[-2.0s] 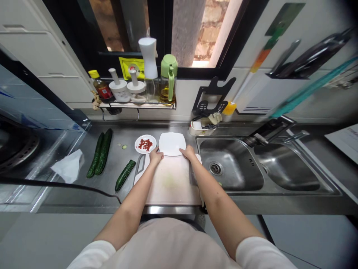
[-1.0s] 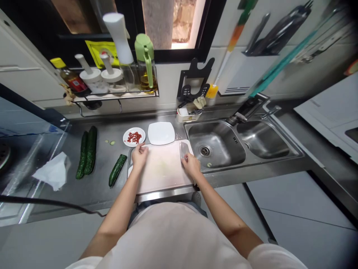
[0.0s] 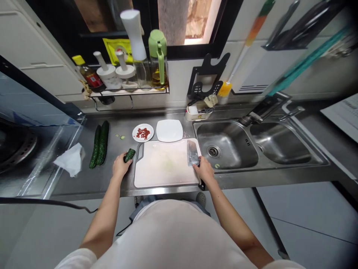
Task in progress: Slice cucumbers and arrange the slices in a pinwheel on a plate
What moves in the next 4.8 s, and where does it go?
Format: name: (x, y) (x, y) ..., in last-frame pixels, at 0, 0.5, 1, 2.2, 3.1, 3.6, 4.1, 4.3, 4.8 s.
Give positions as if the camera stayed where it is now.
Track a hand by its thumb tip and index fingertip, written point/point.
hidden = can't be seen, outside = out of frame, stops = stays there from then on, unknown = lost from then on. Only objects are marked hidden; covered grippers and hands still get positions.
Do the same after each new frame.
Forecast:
cucumber with a cut end: (126, 160) (142, 162) (158, 166) stops
black-handled cleaver: (194, 158) (194, 158) (194, 158) (186, 159) (172, 160) (172, 160) (174, 165) stops
left hand: (131, 159)/(127, 153) (147, 164)/(146, 155) (161, 168)/(163, 158) (166, 164)/(169, 159) stops
right hand: (194, 164)/(199, 158) (194, 164)/(199, 157) (194, 164)/(199, 157) (189, 163)/(189, 161) (178, 168)/(177, 166) (178, 170)/(177, 168) (181, 175)/(180, 174) stops

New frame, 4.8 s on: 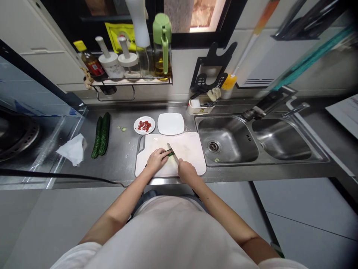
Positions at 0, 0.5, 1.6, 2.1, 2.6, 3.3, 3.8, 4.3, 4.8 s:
black-handled cleaver: (175, 155) (174, 154) (171, 151) (172, 152) (172, 153) (172, 153) (172, 153) (169, 149) (173, 156)
right hand: (182, 166)/(180, 166) (180, 164)/(178, 163) (178, 162)/(176, 160) (179, 163)/(176, 161) (179, 164)/(176, 161) (179, 164)/(177, 162) (179, 163)/(177, 161) (175, 158)/(173, 154) (180, 166)/(178, 164)

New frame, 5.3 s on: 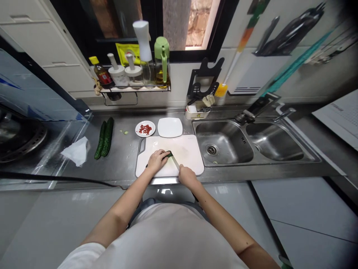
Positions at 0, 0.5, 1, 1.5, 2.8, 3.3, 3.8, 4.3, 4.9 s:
black-handled cleaver: (176, 162) (174, 159) (171, 152) (174, 153) (181, 156) (183, 156) (183, 155) (182, 155) (186, 148)
left hand: (167, 157)/(170, 152) (167, 157)/(170, 153) (167, 158)/(170, 153) (167, 159)/(169, 153) (153, 143)/(152, 145) (149, 140)/(148, 141) (151, 140)/(149, 139) (151, 140)/(149, 140) (156, 149)/(155, 147)
right hand: (183, 173)/(180, 170) (180, 168)/(178, 166) (176, 160)/(175, 158) (181, 158)/(180, 158) (192, 162)/(191, 155) (193, 163)/(192, 156) (193, 161)/(192, 156) (191, 159)/(191, 157) (188, 156)/(188, 157)

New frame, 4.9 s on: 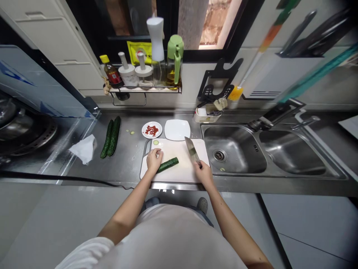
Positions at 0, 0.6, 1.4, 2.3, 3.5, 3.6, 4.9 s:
black-handled cleaver: (193, 153) (184, 155) (179, 156) (177, 159) (179, 162) (179, 162) (177, 159)
left hand: (161, 152)/(161, 150) (175, 163)/(177, 160) (172, 162)/(175, 158) stops
right hand: (195, 162)/(194, 163) (187, 164)/(187, 166) (183, 166)/(183, 164) (182, 170)/(182, 169) (184, 174)/(183, 173) (184, 174)/(183, 173) (182, 171)/(180, 169)

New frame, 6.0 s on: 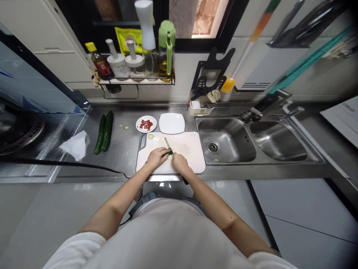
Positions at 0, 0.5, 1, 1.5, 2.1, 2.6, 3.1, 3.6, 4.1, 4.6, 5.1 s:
black-handled cleaver: (169, 148) (171, 150) (171, 152) (169, 147) (174, 157) (169, 147) (172, 154) (176, 162) (182, 164) (185, 153) (185, 152)
right hand: (175, 159)/(173, 156) (176, 161)/(174, 159) (177, 162)/(175, 161) (173, 156)/(172, 152) (179, 167)/(177, 166) (173, 157)/(172, 154) (177, 164)/(176, 163) (182, 174)/(180, 173) (188, 175)/(187, 176) (188, 162)/(188, 160) (188, 161)/(188, 160)

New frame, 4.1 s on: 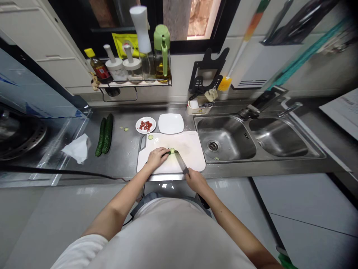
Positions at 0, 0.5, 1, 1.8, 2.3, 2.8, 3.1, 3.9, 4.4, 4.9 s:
black-handled cleaver: (182, 163) (185, 152) (185, 151) (184, 151) (184, 150) (184, 150) (183, 150) (183, 149) (176, 148) (172, 148)
round cucumber slice: (172, 150) (172, 150) (173, 150) (166, 142) (153, 138) stops
left hand: (168, 154)/(170, 150) (169, 154)/(170, 149) (173, 150)/(171, 149) (165, 141)/(165, 140) (151, 139)/(151, 136) (151, 138)/(152, 136) (151, 138)/(151, 135) (168, 153)/(169, 150) stops
right hand: (188, 173)/(187, 174) (188, 161)/(188, 159) (188, 160)/(188, 159) (188, 160)/(187, 159) (188, 160)/(187, 159) (188, 160)/(187, 159) (188, 159)/(187, 158) (187, 159)/(186, 158) (180, 158)/(180, 157) (177, 158)/(177, 157)

